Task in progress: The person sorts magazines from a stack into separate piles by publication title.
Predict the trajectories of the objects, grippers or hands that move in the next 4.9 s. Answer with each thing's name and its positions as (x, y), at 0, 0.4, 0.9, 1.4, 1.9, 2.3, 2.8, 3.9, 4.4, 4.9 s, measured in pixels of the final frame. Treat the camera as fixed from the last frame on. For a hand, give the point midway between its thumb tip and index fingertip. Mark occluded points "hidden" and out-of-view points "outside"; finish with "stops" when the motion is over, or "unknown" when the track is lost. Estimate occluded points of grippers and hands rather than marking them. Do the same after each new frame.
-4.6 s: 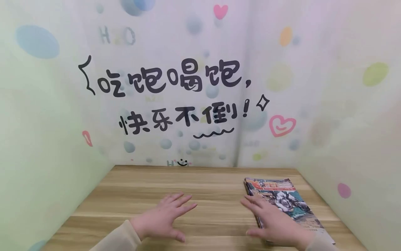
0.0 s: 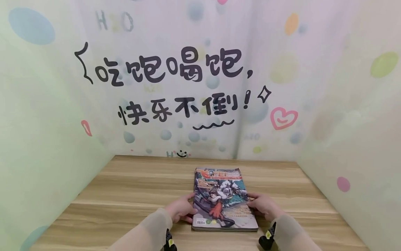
comic magazine with orange title: (221, 197) (212, 196) (205, 192) stops
left hand: (196, 203) (187, 202) (180, 198) (180, 198) (181, 198) (180, 198) (183, 196) (180, 197) stops
right hand: (246, 199) (237, 197) (230, 194) (228, 194) stops

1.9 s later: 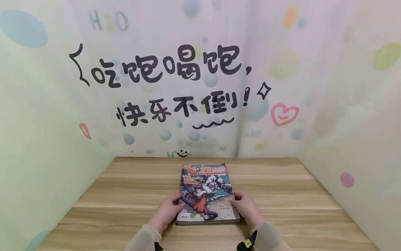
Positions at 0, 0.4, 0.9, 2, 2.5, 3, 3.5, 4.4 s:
comic magazine with orange title: (206, 192) (206, 192) (208, 191) (207, 190) (207, 190) (205, 190) (196, 189) (163, 187)
left hand: (182, 199) (182, 199) (184, 197) (182, 198) (181, 198) (180, 198) (170, 197) (137, 197)
right hand: (230, 197) (231, 198) (233, 197) (231, 197) (232, 198) (230, 196) (220, 193) (186, 188)

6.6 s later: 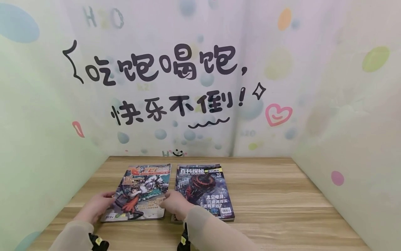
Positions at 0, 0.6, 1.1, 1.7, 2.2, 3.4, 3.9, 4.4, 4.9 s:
dark blue science magazine: (203, 191) (203, 191) (203, 191) (200, 192) (200, 192) (201, 190) (202, 190) (204, 191) (212, 188)
left hand: (117, 194) (152, 191) (174, 189) (180, 193) (177, 198) (179, 197) (179, 196) (180, 199) (188, 195)
right hand: (161, 200) (183, 191) (209, 186) (224, 191) (224, 197) (227, 192) (228, 194) (230, 196) (237, 193)

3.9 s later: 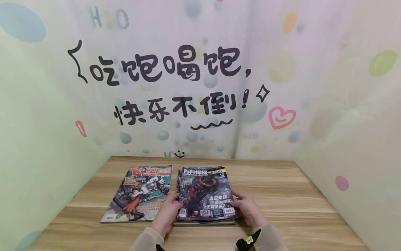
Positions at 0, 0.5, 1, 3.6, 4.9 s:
dark blue science magazine: (205, 192) (207, 193) (214, 190) (268, 192) (268, 193)
left hand: (180, 198) (181, 200) (190, 197) (248, 200) (193, 187)
right hand: (230, 197) (232, 199) (239, 196) (289, 191) (229, 190)

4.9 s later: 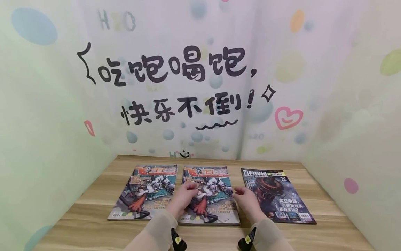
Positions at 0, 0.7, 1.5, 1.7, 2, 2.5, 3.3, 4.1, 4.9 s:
left hand: (197, 187) (184, 193) (183, 198) (183, 198) (182, 197) stops
right hand: (233, 191) (231, 197) stops

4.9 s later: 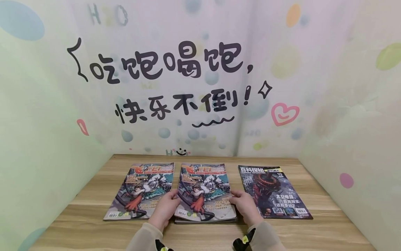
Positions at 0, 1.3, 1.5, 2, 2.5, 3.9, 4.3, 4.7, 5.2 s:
comic magazine with orange title: (205, 190) (202, 191) (198, 191) (178, 193) (154, 195) (138, 199) stops
left hand: (179, 193) (174, 192) (171, 192) (150, 197) (126, 199) unknown
right hand: (230, 195) (227, 194) (224, 194) (204, 194) (182, 195) (162, 200) (162, 201) (172, 198) (197, 192)

